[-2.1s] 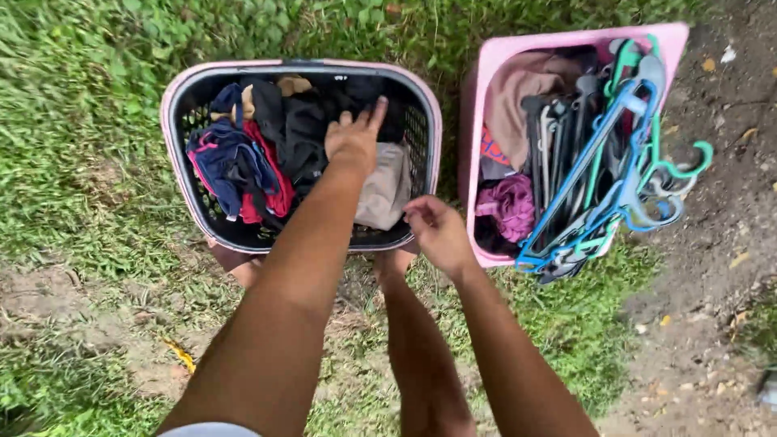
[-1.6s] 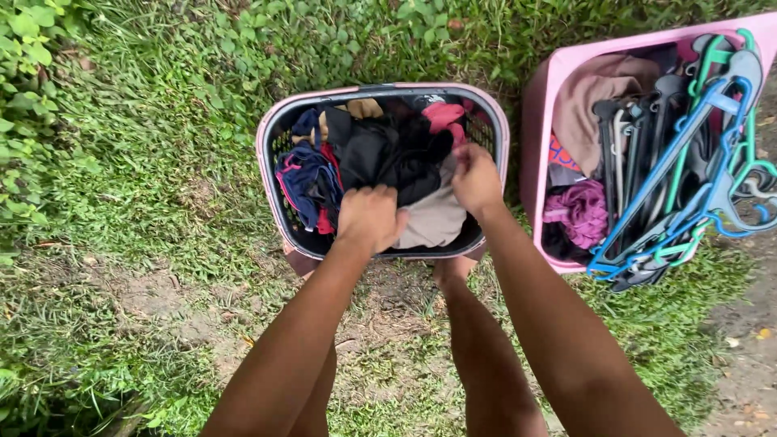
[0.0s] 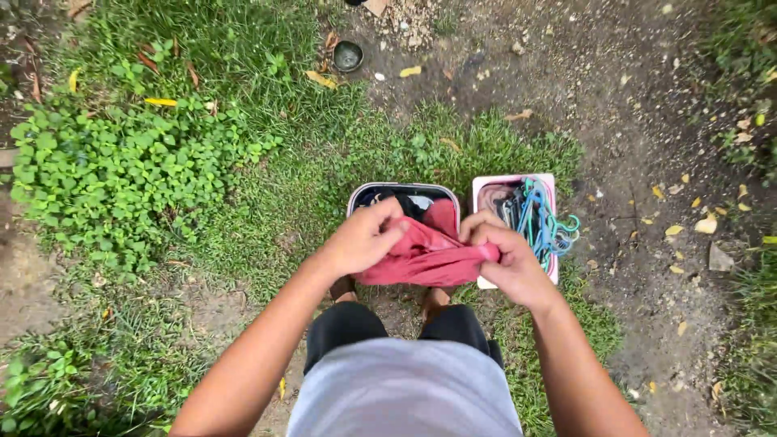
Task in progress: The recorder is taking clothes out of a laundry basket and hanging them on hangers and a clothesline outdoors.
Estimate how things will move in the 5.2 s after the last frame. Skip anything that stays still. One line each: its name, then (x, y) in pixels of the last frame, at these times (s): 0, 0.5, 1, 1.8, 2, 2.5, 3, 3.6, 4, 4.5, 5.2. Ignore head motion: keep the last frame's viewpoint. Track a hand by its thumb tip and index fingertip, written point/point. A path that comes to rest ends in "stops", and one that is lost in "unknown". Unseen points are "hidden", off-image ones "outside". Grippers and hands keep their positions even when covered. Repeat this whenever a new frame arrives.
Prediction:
coral pink T-shirt: (425, 255) (405, 207) (484, 166) (461, 169) (420, 187) (440, 138) (478, 131) (439, 172) (400, 201) (430, 195) (428, 229)
left hand: (406, 226)/(390, 228) (444, 183)/(416, 161) (398, 180)/(384, 112) (484, 108)/(471, 97) (492, 62)/(477, 57) (320, 23)/(315, 34) (371, 195)/(314, 63) (266, 52)/(302, 65) (331, 56)/(336, 71) (405, 143)/(422, 108) (423, 102)/(416, 94)
right hand: (479, 271)/(478, 259) (414, 229)/(429, 162) (696, 7)/(666, 16) (611, 131)/(606, 127) (496, 208)/(525, 176) (601, 107)/(584, 90) outside (560, 141)/(571, 134) (464, 157)/(455, 131) (412, 170)/(417, 105) (429, 148)/(435, 145)

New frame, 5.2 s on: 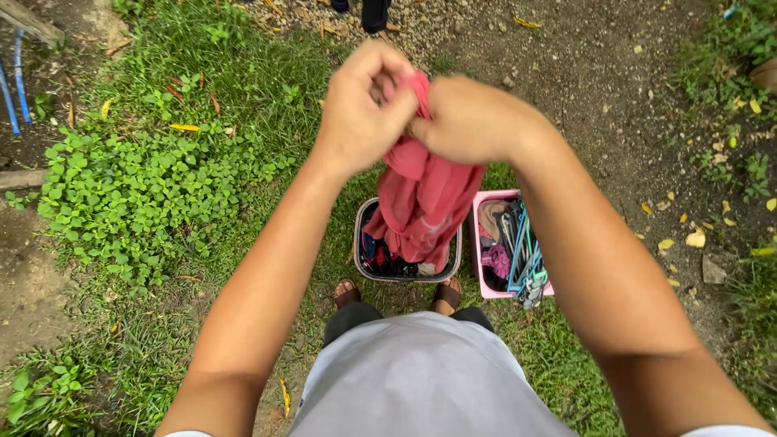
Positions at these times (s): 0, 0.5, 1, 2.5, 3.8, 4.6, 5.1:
coral pink T-shirt: (422, 194) (416, 142) (420, 201) (369, 214) (397, 232) (393, 239) (390, 235)
left hand: (412, 86)/(407, 80) (386, 59)/(375, 84) (358, 82)/(353, 115) (359, 217)/(358, 202) (374, 212)/(372, 203) (366, 212)/(360, 208) (365, 211)/(358, 207)
right hand: (420, 127)/(425, 128) (402, 130)/(417, 119) unknown

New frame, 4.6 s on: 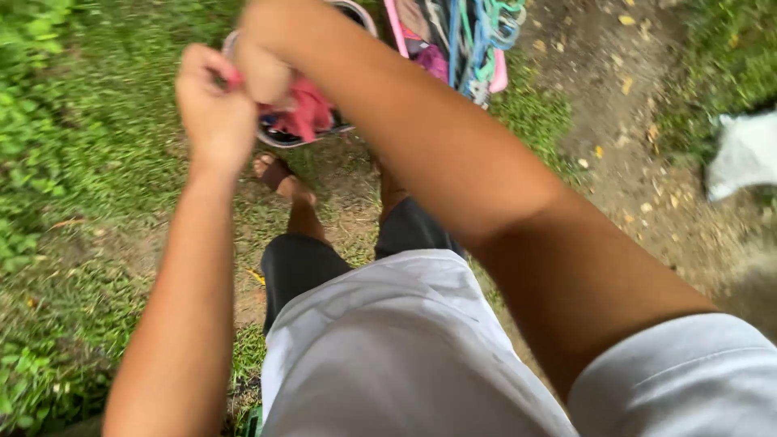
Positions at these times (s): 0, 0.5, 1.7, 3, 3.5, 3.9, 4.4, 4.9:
coral pink T-shirt: (303, 109) (297, 108) (331, 114) outside hidden hidden (88, 115) (63, 207)
left hand: (242, 78)/(228, 78) (239, 78)/(223, 80) (137, 105)/(148, 101) outside unknown

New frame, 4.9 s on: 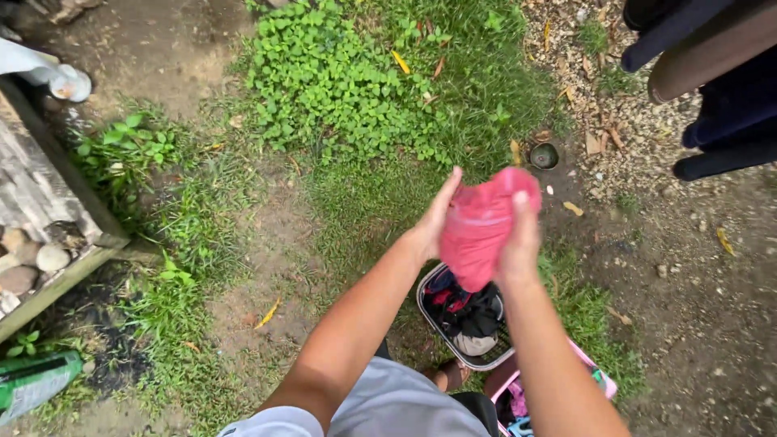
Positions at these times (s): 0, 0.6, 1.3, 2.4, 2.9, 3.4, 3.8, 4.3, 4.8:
coral pink T-shirt: (480, 228) (501, 230) (471, 191) (481, 173) (447, 182) (422, 195) (445, 195) (562, 225) (579, 251)
left hand: (458, 172)/(490, 198) (514, 266)/(519, 249) (447, 240)/(439, 194) (490, 175)/(504, 141) (473, 267)/(487, 254) (469, 237)/(483, 220) (471, 243)/(484, 224) (473, 185)/(478, 203) (552, 249)/(574, 249)
right hand: (523, 195)/(501, 182) (491, 171)/(483, 179) (492, 150)/(491, 147) (485, 141)/(455, 145) (415, 152)/(417, 154) (400, 163)/(420, 162) (430, 160)/(444, 165) (686, 221)/(647, 216) (591, 367)/(589, 350)

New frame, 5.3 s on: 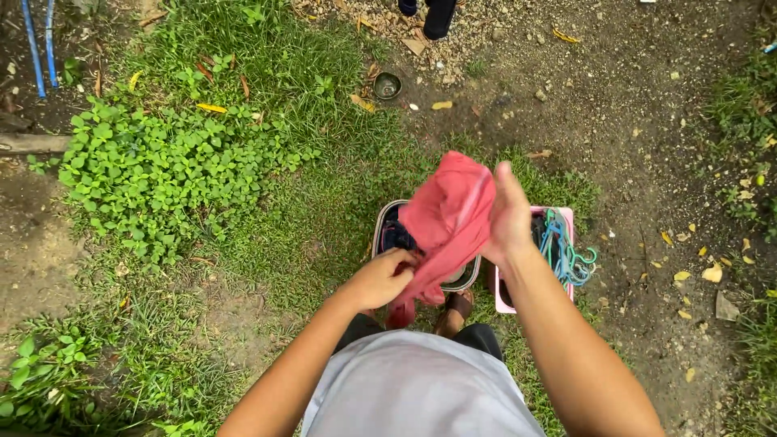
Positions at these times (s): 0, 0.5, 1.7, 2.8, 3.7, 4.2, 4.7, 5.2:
coral pink T-shirt: (447, 225) (490, 189) (550, 247) (509, 239) (511, 241) (486, 226) (469, 167) (459, 147)
bright blue plastic hanger: (556, 249) (556, 249) (556, 249) (563, 283) (555, 275) (502, 256) (517, 191) (521, 179)
left hand: (411, 269)/(414, 265) (456, 164)/(463, 156) (483, 203)/(500, 182) (496, 260)/(496, 247) (493, 251)/(495, 236) (507, 254)/(515, 242) (550, 213)/(571, 175) (555, 177)/(547, 166)
right hand: (496, 167)/(455, 167) (532, 211)/(534, 182) (628, 292)/(619, 266) (558, 305)/(565, 309) (577, 299)/(576, 295) (523, 263)/(518, 255) (516, 199)/(508, 192) (561, 179)/(529, 181)

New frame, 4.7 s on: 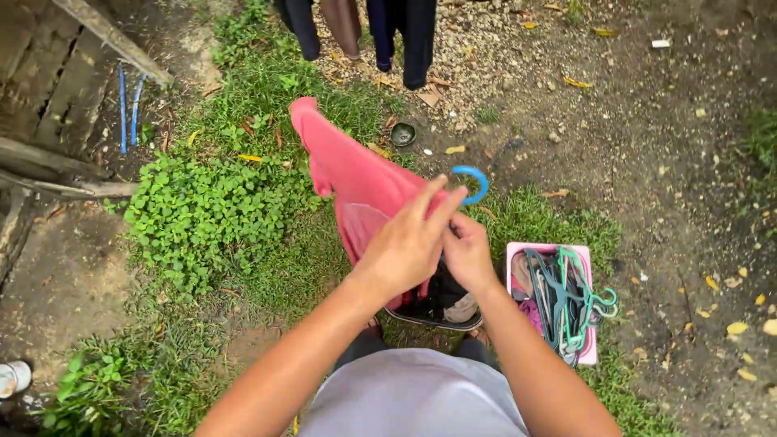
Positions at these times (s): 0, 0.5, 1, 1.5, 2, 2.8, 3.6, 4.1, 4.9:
coral pink T-shirt: (362, 188) (328, 164) (402, 208) (403, 217) (406, 207) (411, 224) (443, 291) (508, 276) outside
bright blue plastic hanger: (443, 218) (437, 205) (403, 167) (419, 187) (389, 168) (455, 172) (482, 193) (574, 150) outside
left hand: (434, 233)/(451, 191) (419, 190)/(412, 179) (396, 172)/(391, 157) (409, 188)/(403, 173) (386, 170)/(378, 155) (295, 134)/(300, 118) (413, 186)/(413, 182) (495, 133)/(510, 98) outside
right hand: (434, 225)/(427, 218) (458, 198)/(434, 203) (451, 223)/(444, 204) (452, 205)/(463, 195) (474, 195)/(474, 153) (529, 213)/(530, 189) (576, 265)/(589, 227) (643, 208)/(654, 189) outside

